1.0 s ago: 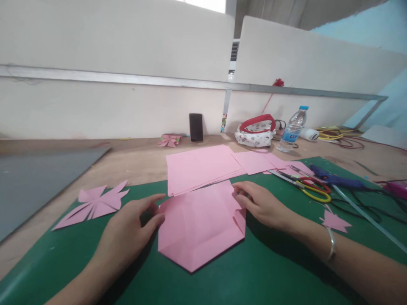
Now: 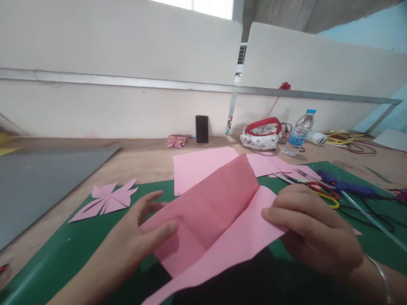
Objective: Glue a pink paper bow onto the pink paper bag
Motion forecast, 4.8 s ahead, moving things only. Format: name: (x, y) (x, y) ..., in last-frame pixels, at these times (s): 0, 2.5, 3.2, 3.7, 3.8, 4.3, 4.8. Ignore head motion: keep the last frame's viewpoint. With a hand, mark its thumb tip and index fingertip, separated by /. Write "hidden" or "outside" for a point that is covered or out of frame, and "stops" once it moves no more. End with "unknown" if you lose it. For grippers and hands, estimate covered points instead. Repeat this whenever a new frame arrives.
creased pink paper sheet: (213, 229) (216, 229) (211, 229) (207, 204) (203, 204) (206, 212) (205, 216)
right hand: (274, 218)/(264, 219) (244, 207)/(240, 198) (247, 218)/(238, 207) (232, 230)/(231, 226) (235, 272)/(254, 274) (253, 228)/(240, 235) (254, 213)/(261, 219)

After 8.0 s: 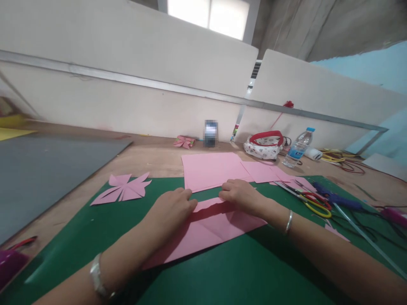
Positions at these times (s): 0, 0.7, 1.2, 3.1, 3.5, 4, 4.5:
creased pink paper sheet: (205, 227) (209, 227) (210, 227) (212, 228) (210, 231) (201, 252) (209, 257)
left hand: (182, 210)/(188, 214) (214, 229)/(202, 223) (213, 225)/(208, 216) unknown
right hand: (224, 198)/(225, 202) (216, 211)/(219, 212) (212, 228)/(218, 215) (235, 221)/(238, 224) (235, 213)/(234, 206) (223, 243)/(218, 235) (227, 255)/(226, 244)

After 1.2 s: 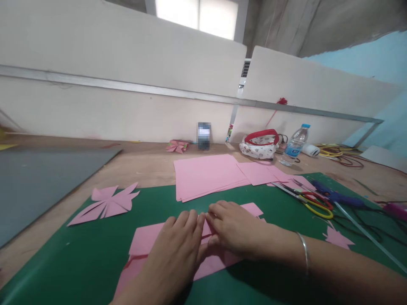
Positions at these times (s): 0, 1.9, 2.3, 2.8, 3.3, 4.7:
creased pink paper sheet: (203, 241) (207, 239) (203, 246) (192, 272) (201, 278) (216, 236)
right hand: (205, 242)/(212, 226) (232, 230)/(235, 232) (231, 222)/(229, 213) (217, 259)/(211, 250) (221, 275)/(220, 261) (242, 220)/(234, 218)

